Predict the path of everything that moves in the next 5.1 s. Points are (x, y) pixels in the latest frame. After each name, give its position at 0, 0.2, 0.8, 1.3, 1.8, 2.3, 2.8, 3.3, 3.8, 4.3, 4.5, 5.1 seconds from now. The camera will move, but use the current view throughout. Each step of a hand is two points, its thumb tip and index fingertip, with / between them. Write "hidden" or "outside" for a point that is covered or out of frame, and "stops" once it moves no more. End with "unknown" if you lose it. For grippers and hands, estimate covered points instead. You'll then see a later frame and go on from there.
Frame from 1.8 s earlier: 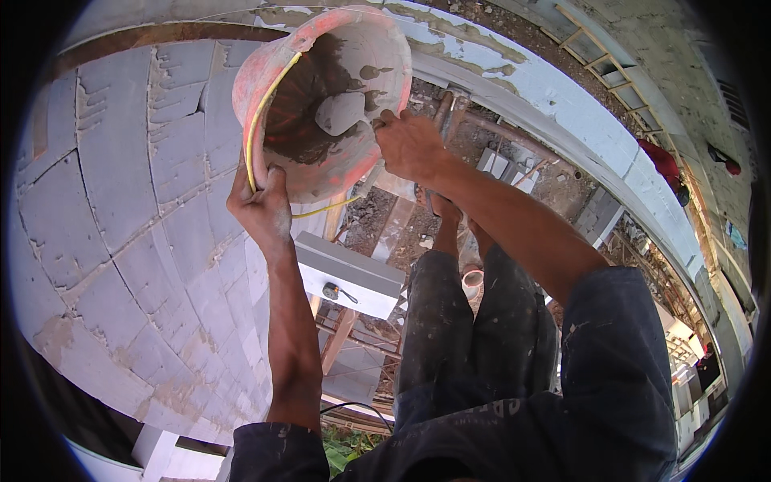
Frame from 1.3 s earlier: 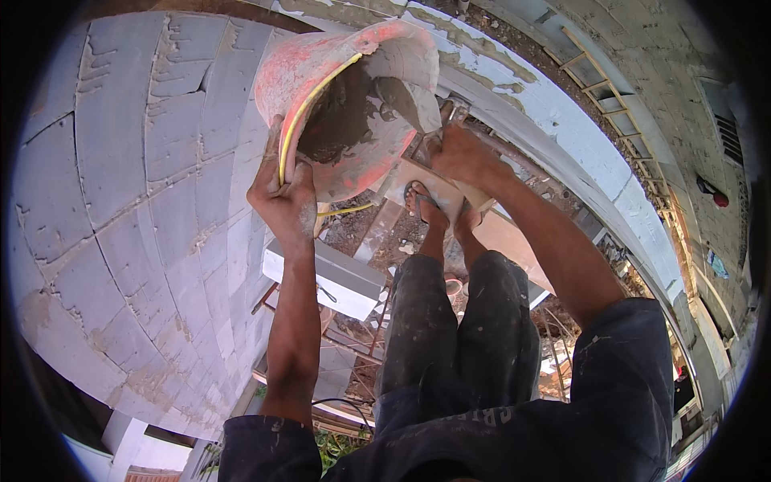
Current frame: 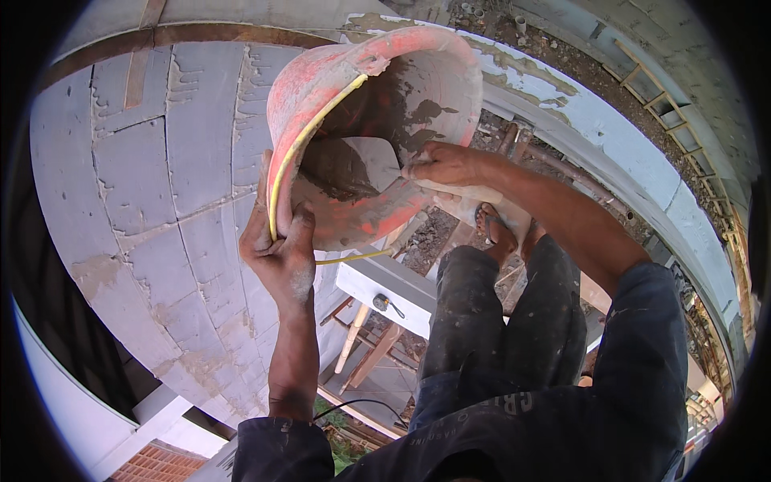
pink bucket with yellow handle: (371, 136) (365, 147) (448, 220) (444, 196) (431, 181) (429, 196) (416, 194) (471, 194) (547, 232) (490, 310) (478, 308) (503, 276)
steel trowel with wooden handle: (376, 166) (425, 190) (644, 159) (558, 166) (594, 162) (470, 96) (474, 110) (551, 263) (544, 317) (467, 358) (460, 352) (479, 306)
left hand: (299, 208)/(284, 183) (320, 213)/(312, 195) (407, 243)/(405, 229) (408, 212)/(405, 201) (399, 192)/(398, 181) (397, 205)/(397, 194) (386, 205)/(385, 195) (448, 191)/(452, 181) (573, 233)/(573, 215) (615, 210)/(627, 213) (619, 196)/(629, 203) (593, 247)/(596, 253)
right hand: (403, 173)/(421, 167) (478, 194)/(483, 194) (649, 187)/(653, 181) (544, 195)/(552, 187) (557, 189)/(558, 198) (456, 142)/(464, 146) (481, 144)/(497, 135) (526, 279)/(530, 286) (537, 296)/(532, 293) (475, 329)/(470, 327) (469, 327)/(459, 324) (496, 285)/(488, 282)

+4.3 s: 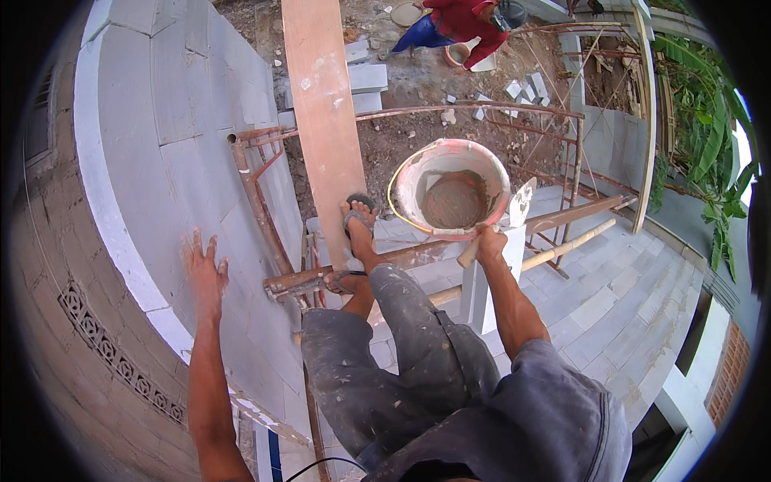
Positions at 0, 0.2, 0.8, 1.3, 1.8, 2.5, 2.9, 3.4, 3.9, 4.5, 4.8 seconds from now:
pink bucket with yellow handle: (452, 189) (459, 193) (420, 145) (396, 143) (384, 151) hidden hidden (318, 159) stops
steel trowel with wooden handle: (518, 207) (517, 205) (463, 165) (434, 161) (429, 163) (237, 125) (253, 229) (274, 287) (294, 290) (300, 214) (365, 167)
beige mortar-coated bucket: (407, 14) (407, 14) (407, 14) (407, 14) (407, 14) (378, 99) (437, 113) (393, 117) (330, 135) (320, 149) (311, 153)
left hand: (223, 262)/(211, 238) (213, 259)/(205, 236) (287, 158)/(290, 144) (315, 120)/(323, 109) (332, 133)/(334, 122) (274, 166)/(263, 160) (258, 256)/(251, 254) (281, 344)/(270, 338) (308, 347)/(297, 344) (340, 282)/(334, 280) (425, 273)/(408, 255)
right hand: (476, 223)/(478, 225) (481, 217)/(484, 223) (429, 164)/(431, 172) (410, 162)/(411, 169) (398, 165)/(398, 168) (408, 89)/(410, 96) (471, 96)/(477, 113) (443, 100)/(453, 125) (346, 144)/(354, 159) (333, 195)/(329, 211) (398, 219)/(408, 207)

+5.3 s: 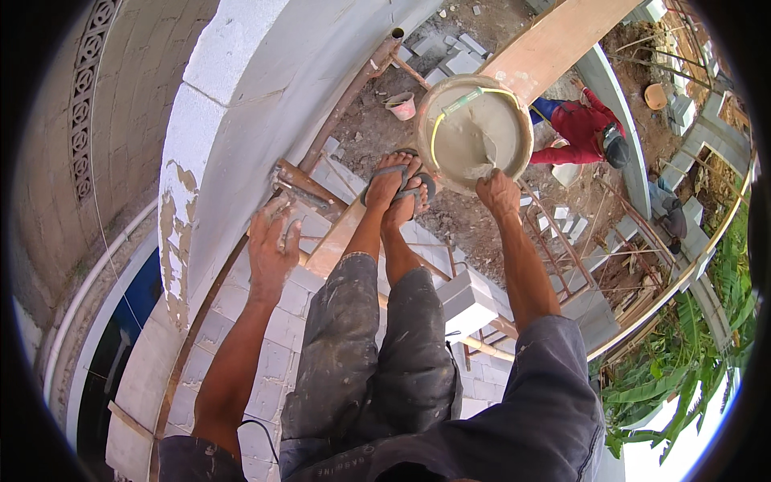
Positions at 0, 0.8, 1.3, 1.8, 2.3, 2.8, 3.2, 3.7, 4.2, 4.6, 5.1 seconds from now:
steel trowel with wooden handle: (489, 151) (437, 212) (202, 106) (207, 166) (185, 240) (178, 273) (243, 292) (514, 152) (500, 181) (253, 203) (173, 287)
left hand: (296, 224)/(291, 211) (348, 335)/(339, 316) (367, 336)/(361, 319) (373, 336)/(367, 323) (374, 334)/(366, 323) (375, 326)/(368, 316) (360, 324)/(353, 313) (323, 315)/(319, 303) (338, 312)/(332, 301) (352, 311)/(347, 303) (365, 312)/(362, 305)
right hand: (483, 181)/(493, 182) (496, 261)/(499, 242) (228, 112)/(217, 93) (223, 176)/(218, 160) (205, 243)/(192, 231) (197, 270)/(193, 259) (283, 316)/(289, 298) (507, 199)/(517, 198) (508, 230)/(505, 229) (308, 243)/(302, 217) (185, 288)/(177, 277)

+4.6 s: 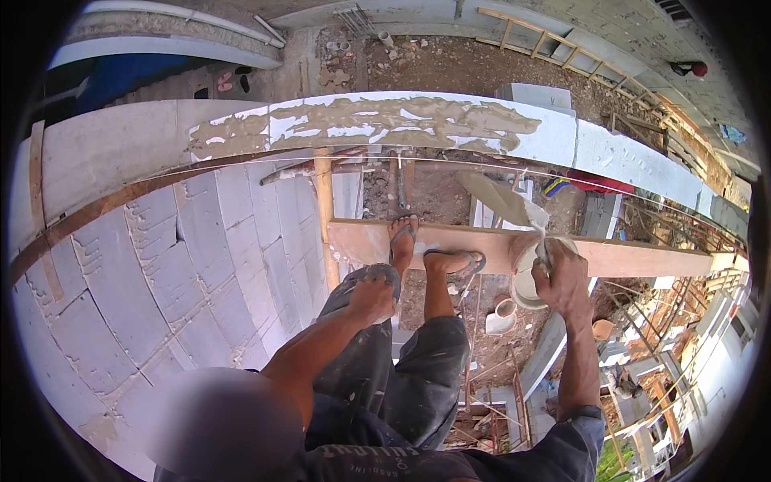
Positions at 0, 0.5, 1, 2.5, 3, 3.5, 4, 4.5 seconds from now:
steel trowel with wooden handle: (511, 204) (292, 120) (229, 139) (555, 293) (553, 288) hidden hidden hidden
left hand: (389, 302)/(386, 292) (403, 312)/(397, 304) (408, 316)/(404, 311) (406, 330)/(400, 320) (416, 320)/(409, 310) (385, 339)/(380, 338) (384, 363)/(380, 365) (357, 360)/(355, 368)
right hand: (536, 267)/(542, 253) (326, 144)/(330, 127) (247, 153)/(252, 136) (557, 327)/(563, 321) (557, 313)/(561, 295) (512, 246)/(511, 243) (428, 203)/(428, 203) (389, 265)/(390, 259)

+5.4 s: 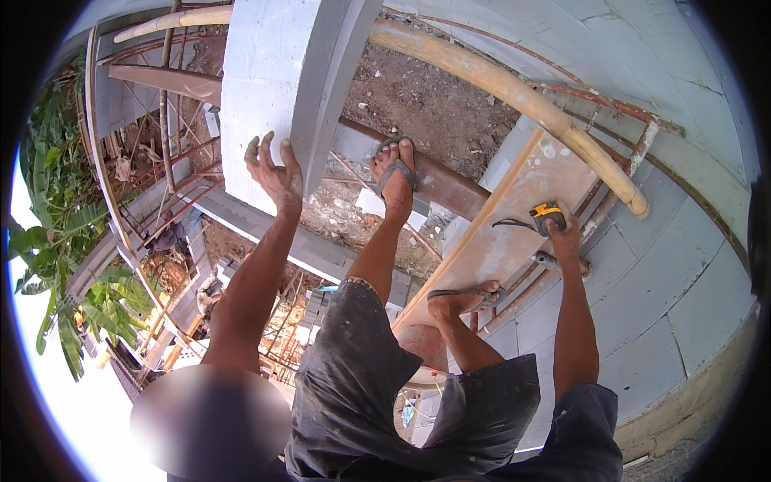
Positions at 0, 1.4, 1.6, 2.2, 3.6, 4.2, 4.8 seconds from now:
steel trowel with wooden handle: hidden hidden hidden hidden (383, 368) (403, 358) (394, 353)
white lightweight concrete block: (272, 96) (333, 122) (371, 189) (489, 441) (498, 312) (538, 294) (545, 292)
left hand: (292, 144)/(274, 136) (279, 208)/(298, 195) (294, 280)/(327, 251) (441, 451)/(426, 420) (465, 455)/(555, 471) (470, 456)/(565, 479) (465, 470)/outside
right hand: (548, 219)/(560, 203) (362, 179)/(390, 133) (427, 275)/(446, 217) (503, 450)/(480, 431) (385, 368)/(383, 361) (399, 363)/(384, 359) (377, 353)/(363, 340)

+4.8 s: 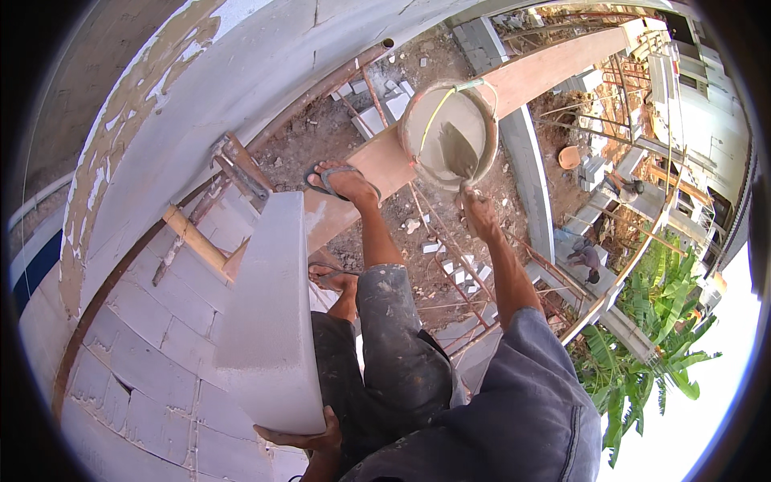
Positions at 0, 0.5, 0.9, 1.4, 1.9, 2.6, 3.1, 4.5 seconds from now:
steel trowel with wooden handle: (459, 154) (485, 155) (430, 195) (303, 394) (351, 325) (378, 378) (196, 338) (298, 325)
white lightweight concrete block: (272, 319) (277, 334) (295, 330) (275, 318) (278, 312) (265, 308) (272, 322) (304, 304)
left hand: (327, 406)/(258, 428) (338, 401)/(260, 425) (344, 377)/(274, 383) (335, 364)/(277, 361) (342, 357)/(276, 367) (321, 366)/(250, 349) (326, 359)/(249, 358) (318, 369)/(289, 360)
right hand: (463, 190)/(462, 207) (503, 212)/(503, 215) (512, 236)/(521, 189) (349, 381)/(291, 357) (397, 295)/(366, 278) (430, 387)/(411, 368) (278, 412)/(313, 395) (345, 212)/(328, 212)

